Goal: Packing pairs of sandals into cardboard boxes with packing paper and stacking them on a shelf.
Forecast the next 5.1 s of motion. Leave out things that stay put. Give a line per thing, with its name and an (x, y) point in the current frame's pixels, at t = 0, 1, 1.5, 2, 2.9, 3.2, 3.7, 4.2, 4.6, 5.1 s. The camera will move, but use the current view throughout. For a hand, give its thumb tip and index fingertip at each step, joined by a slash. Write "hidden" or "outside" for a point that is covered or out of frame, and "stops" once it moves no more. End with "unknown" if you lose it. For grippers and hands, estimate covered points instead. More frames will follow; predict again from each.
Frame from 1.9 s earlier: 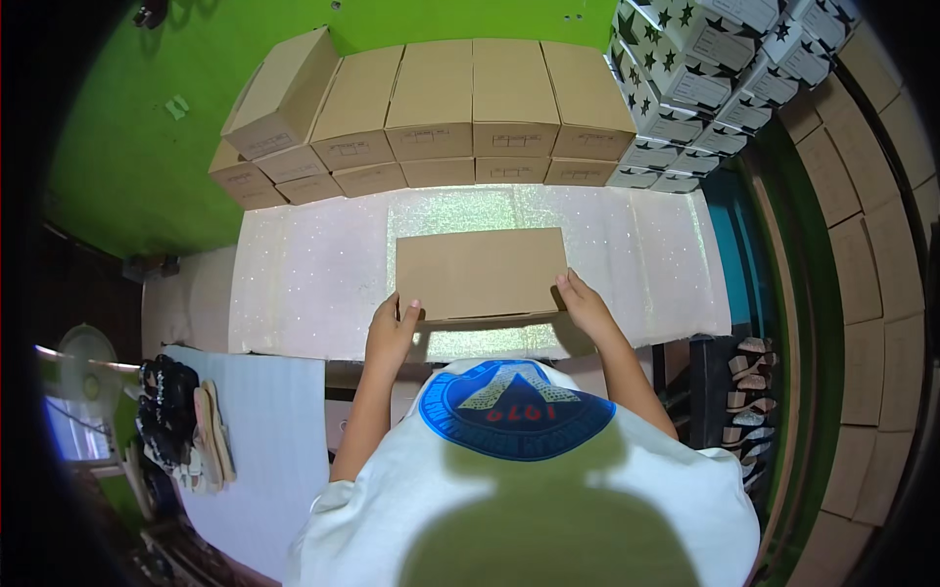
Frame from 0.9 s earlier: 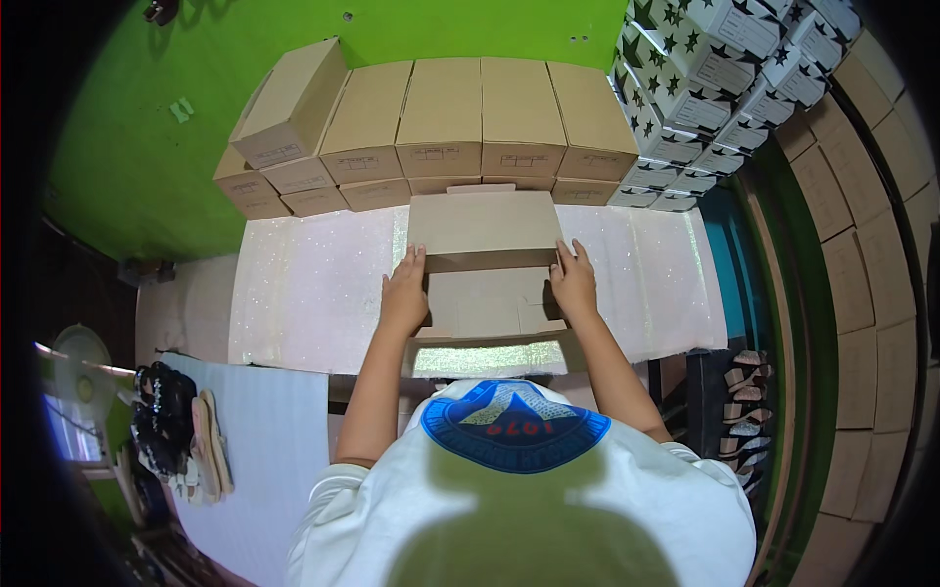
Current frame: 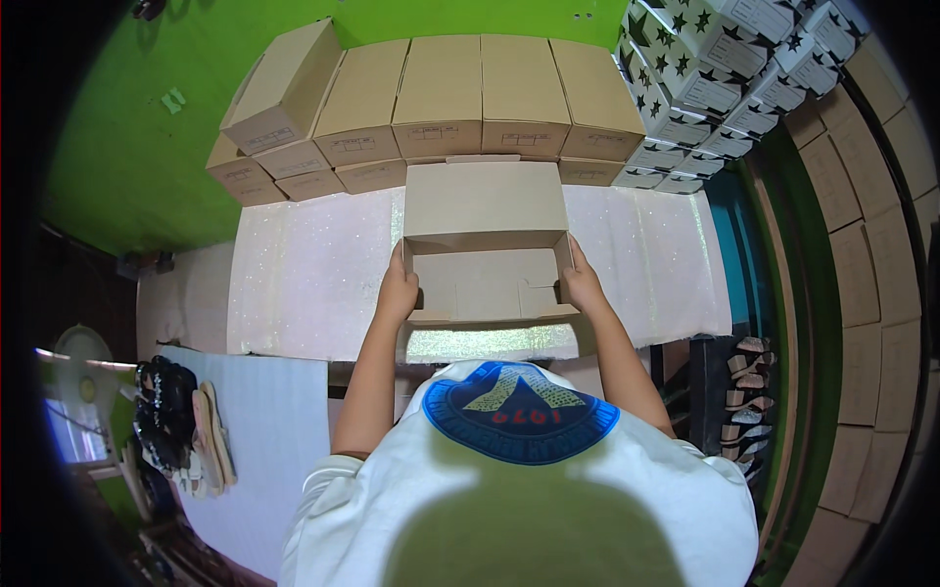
left hand: (409, 276)/(400, 239) (430, 335)/(435, 321) (435, 326)/(431, 319) (435, 327)/(433, 322) (416, 277)/(398, 281) (432, 334)/(423, 326) (432, 331)/(420, 327) (444, 363)/(416, 330) (411, 426)/(391, 396) (428, 485)/(418, 461)
right hand: (564, 269)/(569, 230) (550, 330)/(546, 314) (546, 322)/(550, 314) (545, 324)/(549, 319) (568, 274)/(581, 271) (553, 328)/(560, 320) (542, 327)/(545, 321) (540, 349)/(541, 314) (499, 423)/(493, 401) (492, 492)/(488, 473)

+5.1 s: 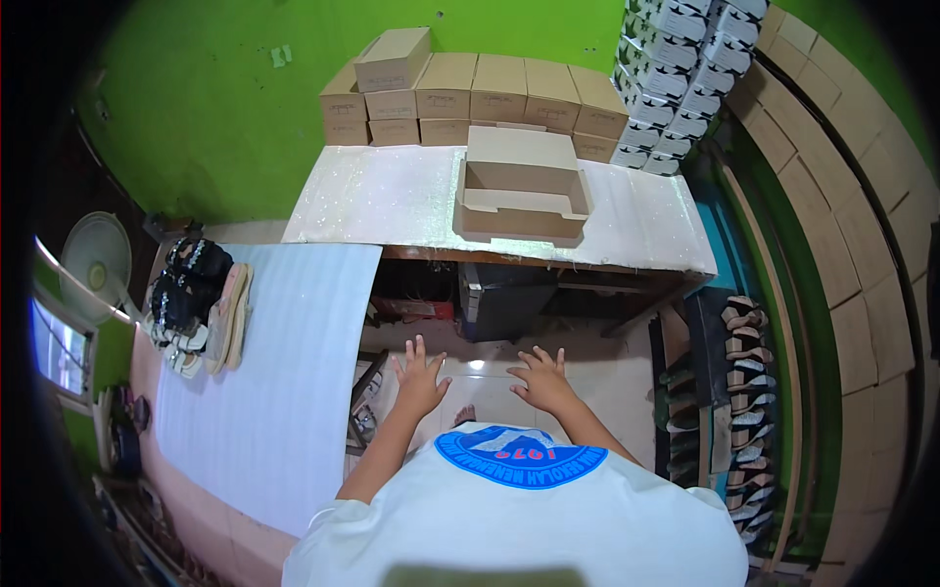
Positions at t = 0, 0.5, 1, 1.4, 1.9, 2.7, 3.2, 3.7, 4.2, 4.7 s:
pair of beige sandals: (228, 317) (228, 317) (228, 317) (228, 317) (228, 317) (237, 311) (256, 369) (375, 472) (468, 433) (542, 304)
left hand: (448, 382)/(442, 355) (467, 490)/(465, 467) (370, 530)/(366, 509) (286, 526)/(279, 508) (248, 473)/(241, 450) (241, 380)/(228, 348) (249, 382)/(229, 336) (340, 463)/(342, 431) (419, 435)/(420, 406) (485, 317)/(489, 284)
right hand: (513, 391)/(510, 373) (508, 474)/(506, 456) (400, 506)/(399, 490) (327, 513)/(328, 500) (270, 440)/(283, 425) (246, 338)/(275, 334) (296, 395)/(305, 376) (428, 489)/(427, 471) (525, 446)/(526, 428) (591, 332)/(594, 305)

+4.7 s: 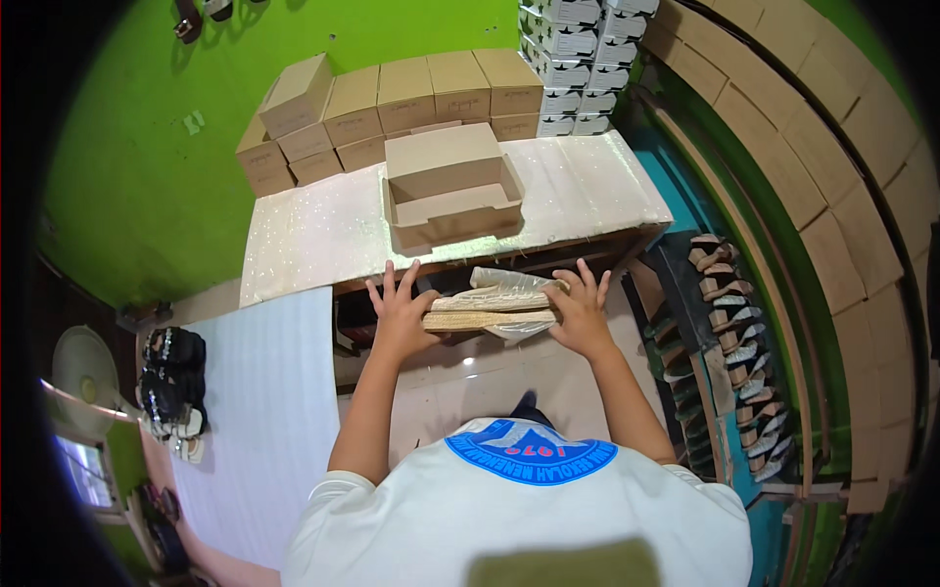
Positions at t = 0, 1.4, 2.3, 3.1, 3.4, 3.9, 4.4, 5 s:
pair of beige sandals: (491, 308) (439, 190) (447, 191) (443, 192) (443, 192) (443, 192) (443, 192) hidden
left hand: (441, 333)/(435, 301) (405, 228)/(401, 198) (404, 224)/(390, 192) (413, 236)/(379, 207) (412, 229)/(383, 202) (370, 151)/(369, 165) (407, 161)/(395, 155) (447, 239)/(434, 207)
right hand: (550, 321)/(546, 294) (475, 203)/(474, 186) (488, 215)/(493, 173) (493, 209)/(497, 189) (490, 203)/(494, 183) (451, 143)/(455, 118) (452, 159)/(450, 155) (455, 238)/(444, 215)

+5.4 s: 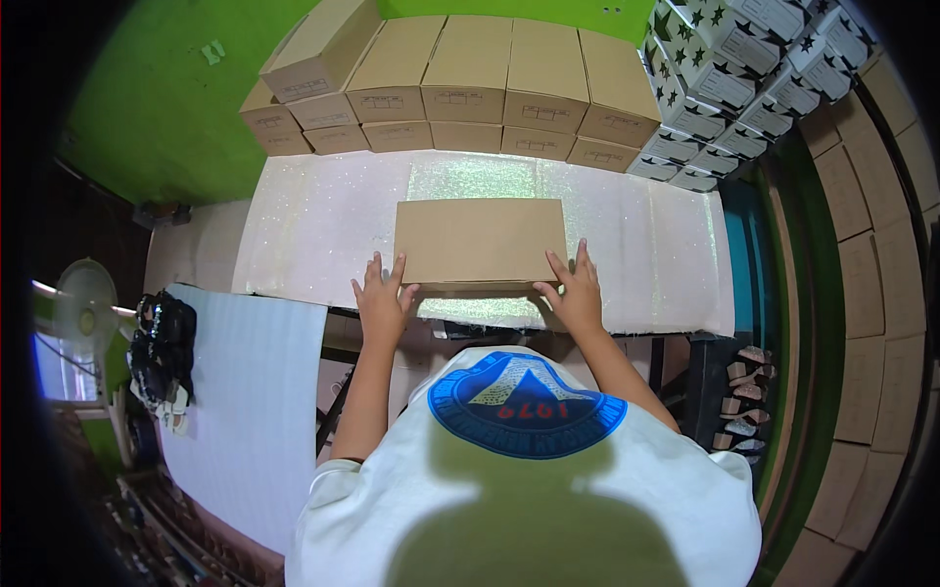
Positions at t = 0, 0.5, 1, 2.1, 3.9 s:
brown cardboard shoe box: (480, 247) (497, 270) (502, 257) (550, 271) hidden
left hand: (415, 288)/(399, 253) (428, 288)/(410, 264) (450, 262)/(439, 224) (462, 309)/(488, 258) unknown
right hand: (538, 284)/(552, 248) (576, 279)/(583, 257) (546, 288)/(546, 227) (623, 320)/(612, 281) unknown

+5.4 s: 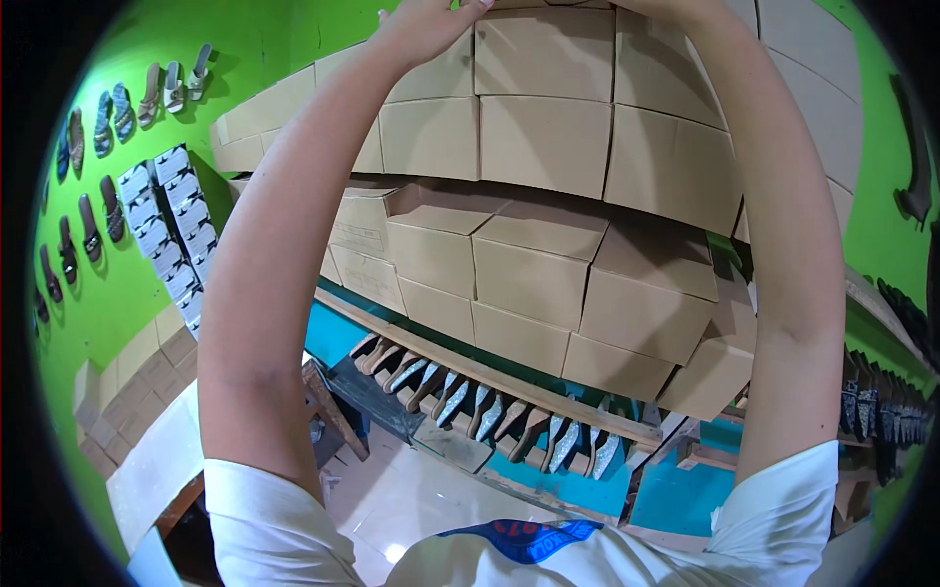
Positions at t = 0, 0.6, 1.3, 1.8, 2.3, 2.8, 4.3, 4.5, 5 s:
left hand: outside (506, 5)/outside (511, 16)/outside (375, 152)/(346, 92) (202, 413)/(175, 379) (180, 473)/(164, 460) (161, 378)/(149, 375) (163, 377)/(153, 379) (154, 374)/(152, 382)
right hand: outside outside outside (376, 142)/(362, 87) (240, 382)/(219, 357) (221, 427)/(209, 412) (172, 369)/(176, 348) stops

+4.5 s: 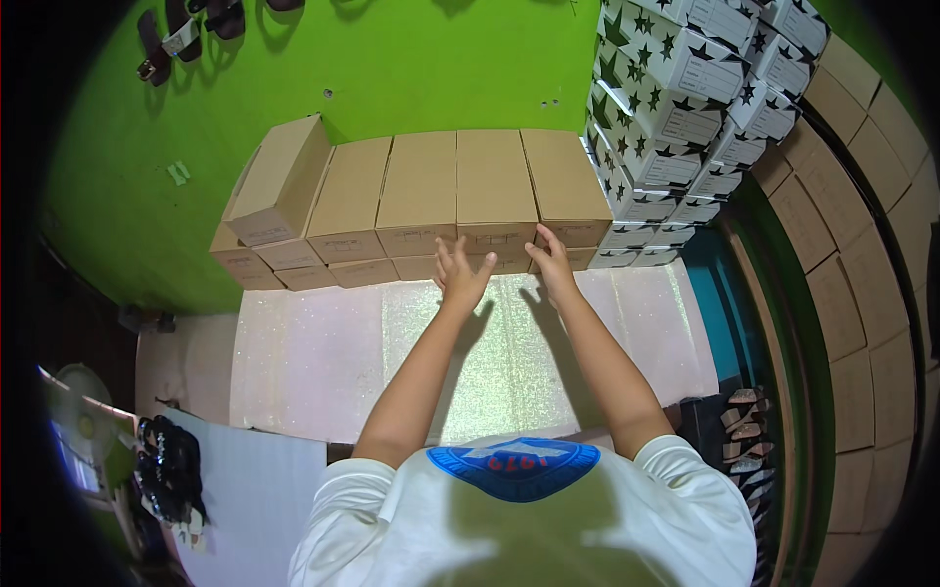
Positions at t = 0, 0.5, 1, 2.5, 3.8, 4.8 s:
brown cardboard shoe box: (495, 189) (490, 190) (506, 256) (486, 374) (483, 365) (483, 361)
left hand: (497, 256)/(461, 231) (477, 238)/(451, 228) (464, 290)/(461, 288) (425, 412)/(402, 391) (406, 368)/(394, 335) (412, 361)/(400, 340)
right hand: (525, 246)/(540, 223) (517, 245)/(535, 223) (545, 304)/(553, 289) (562, 374)/(570, 357) (563, 341)/(566, 322) (552, 358)/(556, 326)

